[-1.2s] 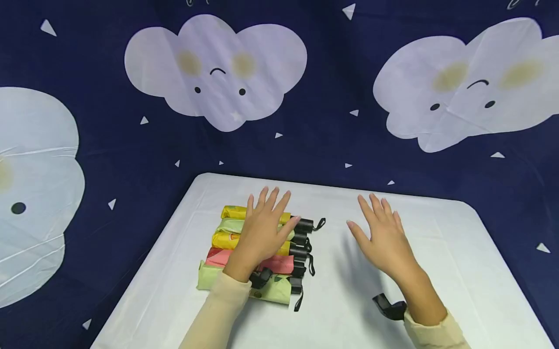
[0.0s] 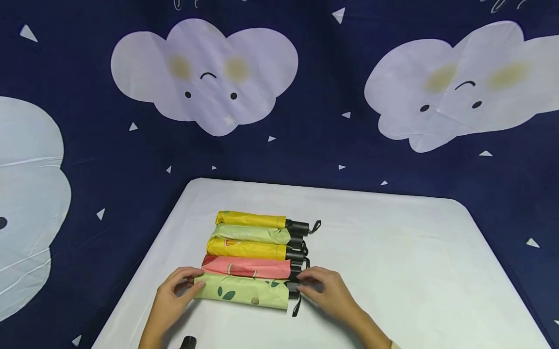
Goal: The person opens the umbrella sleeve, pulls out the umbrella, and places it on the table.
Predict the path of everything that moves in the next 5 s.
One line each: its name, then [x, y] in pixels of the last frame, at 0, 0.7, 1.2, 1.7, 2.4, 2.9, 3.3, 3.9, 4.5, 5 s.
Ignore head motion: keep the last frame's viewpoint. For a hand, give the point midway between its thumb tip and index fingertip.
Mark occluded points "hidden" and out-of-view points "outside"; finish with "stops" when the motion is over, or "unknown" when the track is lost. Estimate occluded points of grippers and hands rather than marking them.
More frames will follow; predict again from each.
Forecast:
light green leaf-print umbrella sleeve: [242, 291] [248, 301] [251, 302] [266, 281] [303, 274] [298, 273] [284, 279] [253, 272] [237, 278] [234, 294]
black folded umbrella with yellow and orange tip: [293, 290] [302, 302] [305, 301] [328, 278] [378, 280] [376, 279] [372, 283] [357, 277] [357, 284] [375, 309]
left hand: [204, 277] [209, 296] [216, 303] [224, 282] [257, 270] [250, 270] [237, 273] [208, 271] [192, 278] [193, 294]
right hand: [299, 286] [295, 298] [297, 298] [323, 278] [370, 280] [373, 280] [384, 283] [394, 281] [415, 289] [433, 317]

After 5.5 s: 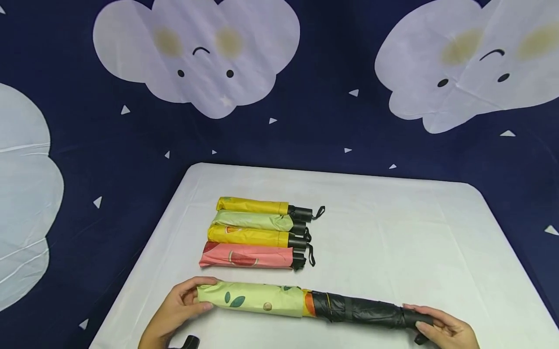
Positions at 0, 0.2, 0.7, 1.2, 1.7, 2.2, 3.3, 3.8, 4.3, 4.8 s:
black folded umbrella with yellow and orange tip: [369, 311] [369, 311] [366, 312] [362, 324] stops
pink watermelon-print umbrella sleeve: [247, 256] [247, 256] [247, 256] [247, 256] [247, 256] [247, 256] [245, 257] [247, 258] [257, 261] [264, 258]
black folded umbrella with pink tip: [299, 259] [299, 259] [299, 259] [299, 259] [299, 259] [299, 259] [299, 258] [303, 257] [317, 262] [331, 260]
left hand: [213, 295] [218, 295] [217, 293] [195, 273] [210, 244] [217, 250] [222, 259] [223, 261] [229, 253] [233, 246]
right hand: [418, 314] [420, 316] [418, 314] [433, 295] [342, 247] [301, 252] [300, 261] [303, 258] [308, 257] [316, 261]

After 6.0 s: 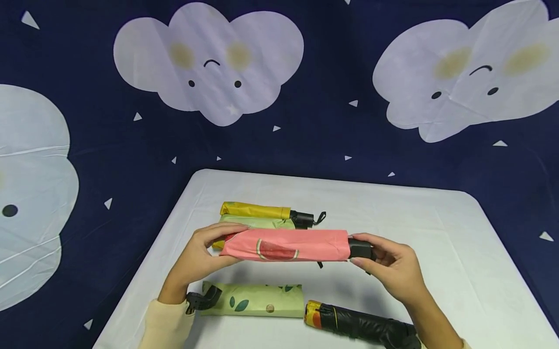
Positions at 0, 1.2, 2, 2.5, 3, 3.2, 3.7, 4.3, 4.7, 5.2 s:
pink watermelon-print umbrella sleeve: [286, 245] [256, 249] [232, 253] [242, 269] [254, 274] stops
black folded umbrella with pink tip: [361, 250] [348, 253] [360, 256] [376, 279] [367, 288] [367, 290] [350, 279] stops
left hand: [246, 244] [221, 250] [199, 256] [213, 267] [226, 274] [226, 271] [208, 253] [227, 230] [230, 237] [232, 246]
right hand: [356, 250] [373, 256] [419, 266] [433, 292] [419, 305] [418, 307] [428, 283] [332, 231] [306, 242] [302, 246]

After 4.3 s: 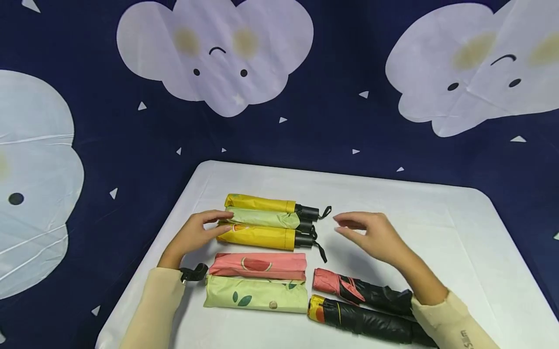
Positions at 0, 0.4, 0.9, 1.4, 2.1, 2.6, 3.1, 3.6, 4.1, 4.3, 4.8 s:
yellow fruit-print umbrella sleeve: [255, 236] [255, 236] [254, 235] [254, 236] [256, 236] [256, 235] [257, 230] [262, 224] [263, 229] stops
black folded umbrella with pink tip: [304, 239] [304, 239] [303, 238] [304, 238] [305, 238] [306, 238] [313, 233] [326, 229] [331, 234] [328, 235] [333, 234]
left hand: [231, 222] [234, 230] [236, 238] [236, 239] [235, 237] [235, 237] [230, 231] stops
right hand: [337, 226] [311, 236] [307, 240] [305, 241] [306, 240] [307, 239] [316, 235] [331, 227] [328, 235] [324, 234] [330, 234]

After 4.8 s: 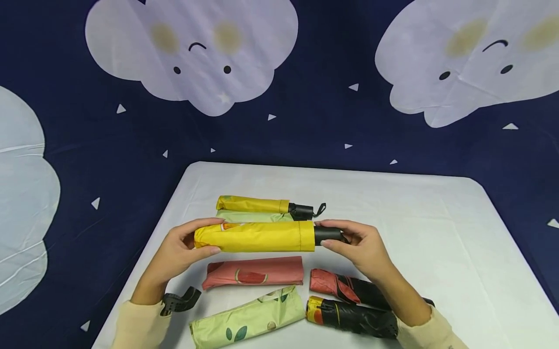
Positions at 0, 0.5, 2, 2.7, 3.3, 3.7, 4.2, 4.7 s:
yellow fruit-print umbrella sleeve: [255, 237] [262, 231] [248, 245] [259, 256] [260, 249] stops
black folded umbrella with pink tip: [328, 235] [343, 233] [375, 254] [368, 262] [343, 250] stops
left hand: [221, 236] [226, 229] [217, 237] [231, 257] [221, 236] [220, 214] [225, 216] [229, 224]
right hand: [325, 235] [343, 232] [422, 266] [408, 279] [406, 265] [356, 228] [305, 218] [300, 226]

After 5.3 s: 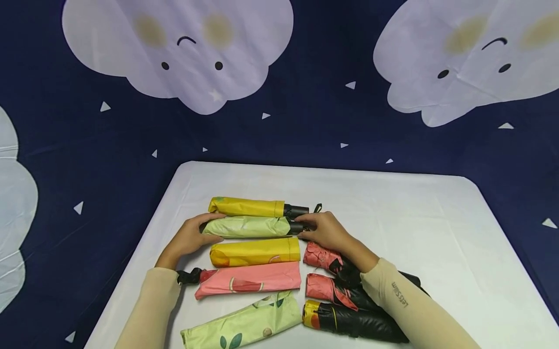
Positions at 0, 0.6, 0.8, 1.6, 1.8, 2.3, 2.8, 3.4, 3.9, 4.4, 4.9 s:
light green leaf-print umbrella sleeve: [247, 227] [248, 225] [249, 219] [268, 216] [272, 217] [273, 216] [276, 215] [263, 214] [253, 213] [237, 212] [239, 227]
black folded umbrella with yellow tip: [296, 227] [299, 225] [304, 218] [337, 215] [342, 215] [344, 217] [347, 217] [344, 216] [348, 215] [356, 215] [369, 233]
left hand: [224, 227] [225, 226] [225, 222] [236, 217] [240, 219] [240, 220] [242, 220] [232, 216] [221, 216] [206, 219] [210, 227]
right hand: [297, 229] [298, 226] [303, 220] [332, 215] [336, 215] [338, 217] [344, 216] [361, 214] [379, 213] [405, 217] [416, 237]

